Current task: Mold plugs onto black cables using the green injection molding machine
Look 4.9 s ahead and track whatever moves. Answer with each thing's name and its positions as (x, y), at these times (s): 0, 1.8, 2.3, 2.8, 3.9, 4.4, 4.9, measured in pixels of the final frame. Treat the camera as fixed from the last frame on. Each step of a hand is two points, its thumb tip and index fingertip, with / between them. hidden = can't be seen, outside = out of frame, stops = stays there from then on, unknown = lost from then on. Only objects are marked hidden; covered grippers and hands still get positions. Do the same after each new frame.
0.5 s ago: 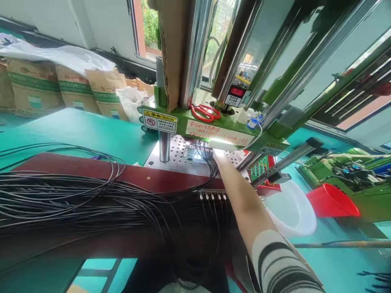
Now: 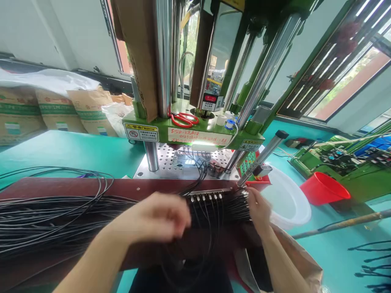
bunch of black cables with molded plugs: (201, 171) (201, 174) (202, 173) (207, 180) (2, 142) (127, 159) (132, 162)
right hand: (247, 191)/(243, 190) (216, 161)/(215, 160) unknown

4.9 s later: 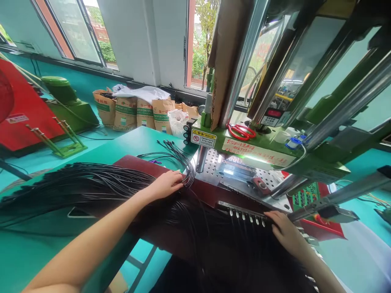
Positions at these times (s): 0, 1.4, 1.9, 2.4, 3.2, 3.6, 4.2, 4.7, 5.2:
bunch of black cables with metal connectors: (246, 228) (249, 200) (241, 190) (241, 193) stops
left hand: (183, 184)/(181, 185) (257, 198)/(257, 195) (246, 181)/(246, 179) (233, 170)/(231, 167) (234, 168)/(231, 165) (231, 169)/(232, 168) (237, 169)/(239, 167) (238, 167)/(239, 168) (246, 175)/(245, 170)
right hand: (276, 224)/(264, 214) (257, 162)/(258, 160) unknown

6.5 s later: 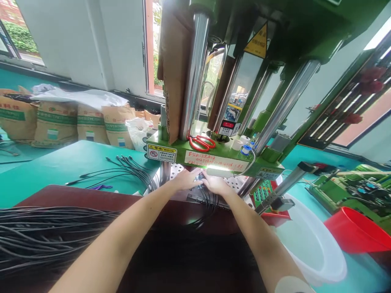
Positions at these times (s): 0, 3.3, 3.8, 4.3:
bunch of black cables with metal connectors: (208, 201) (210, 209) stops
left hand: (201, 182)/(201, 172) outside outside outside
right hand: (204, 179)/(203, 175) outside/(267, 276) outside/(265, 281) (312, 288)/(297, 263)

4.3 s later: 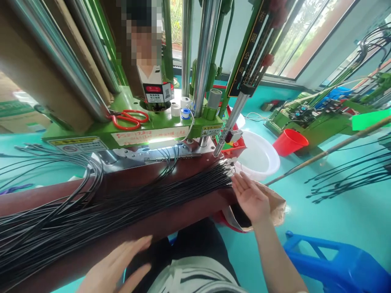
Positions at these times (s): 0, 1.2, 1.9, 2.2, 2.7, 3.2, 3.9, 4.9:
small bunch of black cables with metal tips: hidden (209, 199) (207, 184) (201, 186) stops
left hand: (143, 266)/(147, 238) (180, 222)/(177, 228) (180, 186)/(182, 188) (176, 185)/(181, 186) (176, 185)/(179, 188) (177, 187)/(181, 182) (182, 188)/(181, 186) (187, 188)/(189, 184)
right hand: (251, 183)/(244, 173) (216, 179)/(205, 180) (221, 175)/(214, 173) (220, 178)/(212, 182) (219, 179)/(212, 181) (220, 176)/(214, 177) (222, 170)/(215, 165) (193, 114)/(187, 114)

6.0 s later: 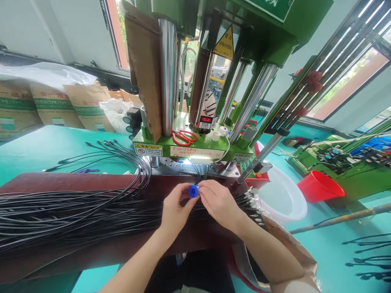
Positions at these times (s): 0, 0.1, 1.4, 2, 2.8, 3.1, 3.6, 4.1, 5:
blue spool of white tape: (193, 191) (193, 192) (187, 199) (182, 214) (179, 230) (180, 237) (171, 215) (153, 190) (180, 215)
red-handled scissors: (183, 138) (183, 138) (183, 138) (183, 138) (183, 138) (183, 138) (183, 138) (180, 137) (208, 216)
left hand: (196, 195)/(192, 188) (195, 196)/(192, 189) (183, 198)/(182, 202) (175, 205)/(177, 209) (178, 219)/(176, 223) (176, 220)/(172, 232) (163, 200)/(162, 210) (149, 180)/(148, 188) (182, 201)/(180, 210)
right hand: (202, 193)/(195, 192) (202, 192)/(196, 194) (183, 211)/(181, 196) (182, 222)/(179, 210) (181, 236)/(178, 221) (185, 243)/(181, 233) (179, 215)/(170, 221) (182, 138)/(180, 135) (202, 230)/(193, 209)

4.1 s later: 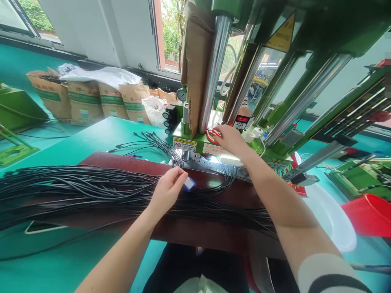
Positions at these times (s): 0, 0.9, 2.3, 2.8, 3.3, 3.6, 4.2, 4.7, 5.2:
blue spool of white tape: (189, 184) (210, 214) (210, 218) (210, 220) (210, 220) (210, 219) (209, 222) (208, 221) (210, 224)
red-handled scissors: (213, 136) (237, 222) (240, 221) (237, 226) (236, 231) (235, 233) (236, 234) (232, 236) (231, 238)
left hand: (186, 174)/(184, 181) (213, 200)/(211, 208) (209, 199)/(204, 207) (212, 201)/(209, 209) (214, 201)/(210, 208) (214, 200)/(211, 206) (213, 204)/(210, 210) stops
right hand: (216, 137)/(214, 134) (231, 235)/(222, 210) (228, 229)/(225, 210) (225, 235)/(222, 219) (222, 240)/(224, 224) (219, 237)/(225, 226) (222, 249)/(221, 224) (216, 239)/(222, 225) (214, 240)/(223, 228)

